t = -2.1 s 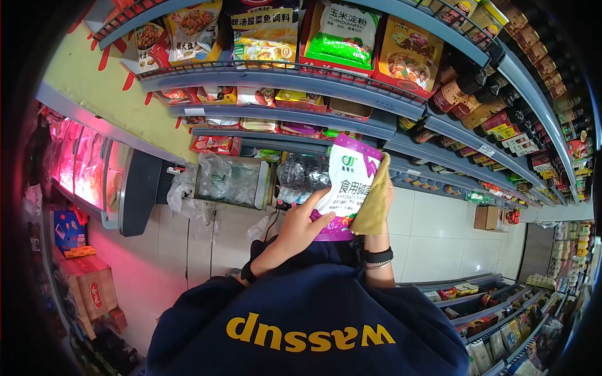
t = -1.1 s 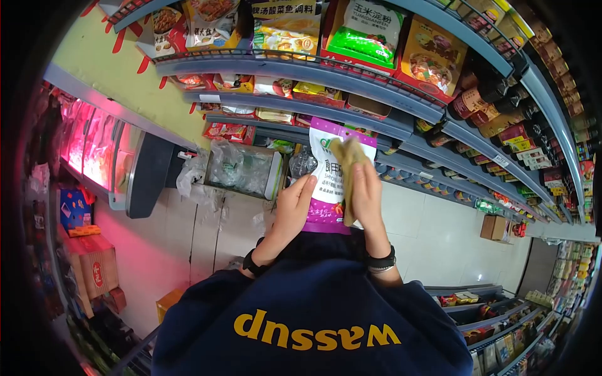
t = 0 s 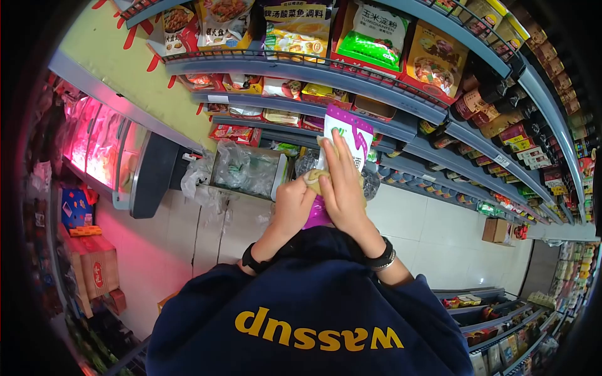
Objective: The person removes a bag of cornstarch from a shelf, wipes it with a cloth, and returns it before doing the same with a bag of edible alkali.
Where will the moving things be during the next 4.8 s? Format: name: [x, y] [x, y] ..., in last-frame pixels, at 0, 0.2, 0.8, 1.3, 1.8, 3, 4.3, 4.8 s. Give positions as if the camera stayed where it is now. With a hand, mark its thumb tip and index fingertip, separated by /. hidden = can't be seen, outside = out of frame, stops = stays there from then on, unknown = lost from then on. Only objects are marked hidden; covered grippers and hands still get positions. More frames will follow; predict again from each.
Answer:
yellow cloth: [318, 179] [351, 194] [393, 189] [305, 185] [316, 187] [264, 184] [301, 183] [296, 177]
purple and white edible alkali bag: [340, 164] [327, 156] [319, 155] [327, 160] [352, 170] [326, 182] [320, 186] [331, 197]
left hand: [317, 183]/[319, 175] [294, 163]/[304, 163] [285, 161]/[298, 158] [279, 170]/[296, 160] [264, 160]/[260, 146] [268, 166]/[264, 160] [298, 152]/[294, 154] [278, 148]/[277, 146]
right hand: [322, 176]/[327, 141] [315, 205]/[310, 177] [418, 185]/[423, 139] [380, 172]/[382, 155] [357, 183]/[354, 173] [340, 198]/[334, 185] [320, 203]/[319, 198] [339, 210]/[334, 205]

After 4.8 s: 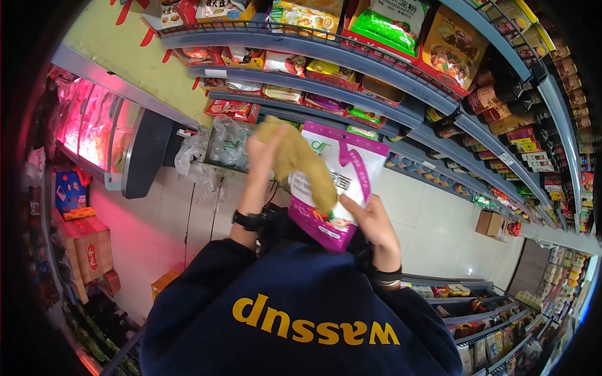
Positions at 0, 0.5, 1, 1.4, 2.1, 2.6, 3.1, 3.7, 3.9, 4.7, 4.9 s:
yellow cloth: [299, 160] [316, 161] [302, 155] [299, 156] [349, 156] [272, 168] [268, 184] [266, 183] [268, 184] [265, 169] [267, 160]
purple and white edible alkali bag: [337, 185] [364, 172] [345, 153] [343, 153] [360, 143] [383, 134] [388, 98] [381, 91] stops
left hand: [281, 128]/[280, 126] [333, 187]/[336, 157] [333, 173]/[328, 150] [325, 165]/[317, 146] [339, 175]/[359, 163] [261, 168]/[267, 153] [259, 189]/[262, 173] [259, 187]/[262, 172] [262, 187]/[263, 174] [262, 169]/[268, 162] [268, 160]/[270, 153]
right hand: [345, 199]/[339, 192] [383, 187]/[378, 174] [361, 185]/[369, 162] [355, 183]/[365, 162] [365, 182]/[371, 165] [395, 156]/[397, 143] [407, 99]/[410, 91] [402, 87]/[407, 83] [386, 108]/[385, 104] [327, 96]/[331, 89] [325, 93]/[330, 87]

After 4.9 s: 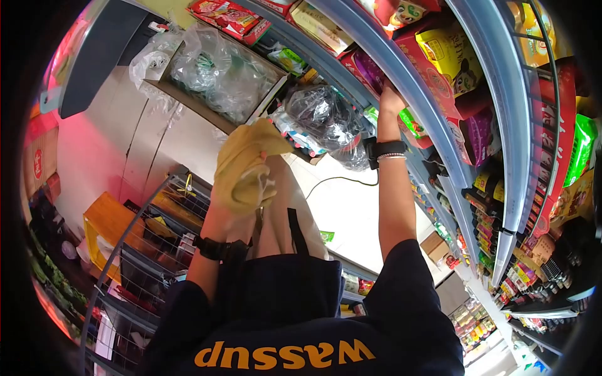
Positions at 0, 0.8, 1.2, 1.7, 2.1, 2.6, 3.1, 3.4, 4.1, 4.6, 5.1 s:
yellow cloth: [246, 164] [254, 151] [362, 149] [356, 141] [362, 154] [331, 143] [390, 174] [396, 154] [351, 127] [407, 194] [332, 148]
purple and white edible alkali bag: [370, 71] [367, 106] [312, 131] [337, 194] [353, 215] [354, 204] [395, 199] [386, 207] [391, 167] [405, 169] [383, 191]
left hand: [249, 170]/[257, 149] [249, 145]/[266, 136] [343, 191]/[353, 169] [342, 149]/[347, 131] [359, 170]/[352, 147] [332, 139]/[338, 138] [390, 209]/[390, 174] [402, 167]/[392, 156] [371, 159]/[369, 143] [387, 205]/[396, 168] [329, 148]/[335, 150]
right hand: [388, 69]/[400, 65] [384, 121]/[383, 114] [329, 181]/[338, 162] [339, 220]/[339, 210] [356, 240]/[360, 226] [367, 229]/[358, 222] [395, 219]/[386, 210] [400, 226]/[392, 214] [395, 206]/[391, 190] [379, 213]/[380, 197] [369, 231]/[368, 215]

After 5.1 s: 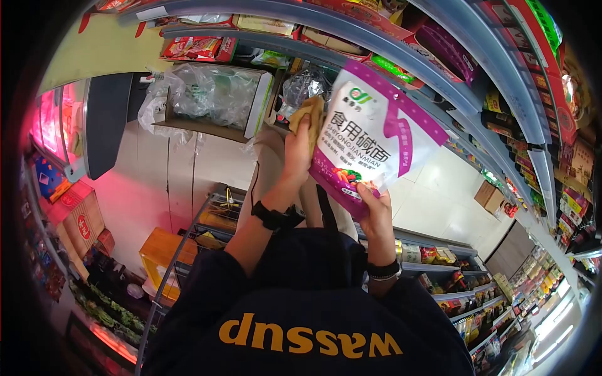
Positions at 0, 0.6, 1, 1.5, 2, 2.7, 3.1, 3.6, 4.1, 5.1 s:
yellow cloth: [309, 118] [333, 162] [352, 198] [332, 150] [288, 140] [282, 138] [274, 139] [263, 151] [257, 149] [260, 144]
purple and white edible alkali bag: [369, 139] [341, 139] [366, 125] [458, 148] [479, 116] [477, 103] stops
left hand: [302, 118]/[315, 118] [318, 199]/[319, 184] [353, 184]/[360, 161] [327, 144]/[350, 145] [285, 129]/[297, 129] [273, 129]/[287, 130] [257, 134]/[271, 137] [249, 150]/[263, 159] [243, 148]/[258, 158] [250, 143]/[261, 154]
right hand: [362, 183]/[360, 167] [355, 167]/[356, 159] [375, 156]/[377, 149] [461, 177]/[459, 174] [494, 129]/[493, 129] [487, 143]/[478, 131] [351, 60]/[349, 54] [337, 25]/[342, 14] [323, 32]/[325, 29] [274, 114]/[274, 109]

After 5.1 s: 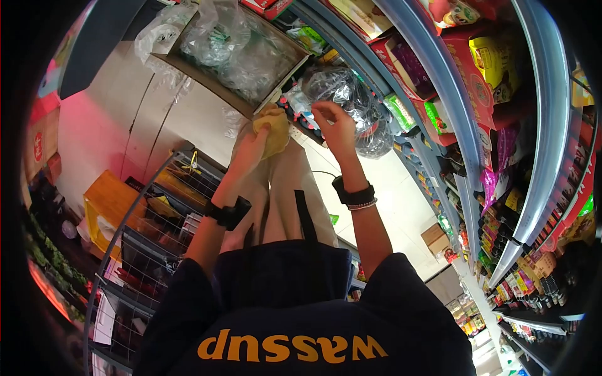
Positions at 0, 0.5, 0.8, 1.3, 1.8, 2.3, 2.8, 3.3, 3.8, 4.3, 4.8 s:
yellow cloth: [272, 131] [246, 136] [255, 139] [252, 132] [265, 165] [291, 173] [287, 160] [275, 201] [384, 251] [371, 296] [369, 306]
purple and white edible alkali bag: [410, 62] [410, 62] [410, 62] [410, 62] [410, 62] [414, 63] [426, 77] [460, 186] outside outside outside
left hand: [263, 125]/[267, 140] [241, 140]/[237, 138] [245, 143]/[243, 144] [229, 132]/[236, 126] [250, 179]/[259, 163] [294, 196]/[298, 177] [277, 161]/[293, 153] [254, 191]/[292, 160] [381, 264]/[388, 237] [362, 307]/[377, 283] [363, 319]/[376, 291]
right hand: [315, 112]/[317, 106] [432, 72]/[435, 66] [416, 47]/[423, 40] [430, 52]/[437, 49] [431, 57]/[442, 53] [424, 59]/[436, 58] [435, 61]/[437, 58] [413, 138]/[405, 135] [406, 295]/[401, 268] outside outside

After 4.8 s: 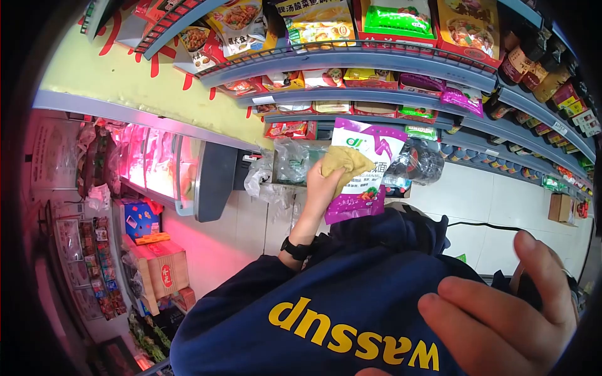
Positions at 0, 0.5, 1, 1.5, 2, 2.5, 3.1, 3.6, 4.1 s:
yellow cloth: [345, 164] [346, 168] [348, 170] [356, 162] [341, 133] [361, 151] [364, 149] [390, 163] [375, 154]
purple and white edible alkali bag: [363, 170] [363, 176] [366, 178] [387, 173] [382, 178] [371, 192] [384, 177] [396, 150] [393, 177]
left hand: [343, 168]/[341, 157] [344, 173]/[344, 164] [346, 172]/[346, 165] [349, 157]/[359, 153] [364, 157]/[367, 125] [348, 145]/[352, 127] [387, 179]/[390, 149] [404, 200]/[411, 175] [372, 151]/[382, 132]
right hand: [455, 306]/[448, 275] [449, 312]/[458, 276] [408, 352]/[428, 315] [409, 187]/[409, 165] [389, 191]/[394, 174] [389, 192]/[393, 186] [405, 176]/[399, 165] [417, 173]/[415, 157] [411, 185]/[409, 169]

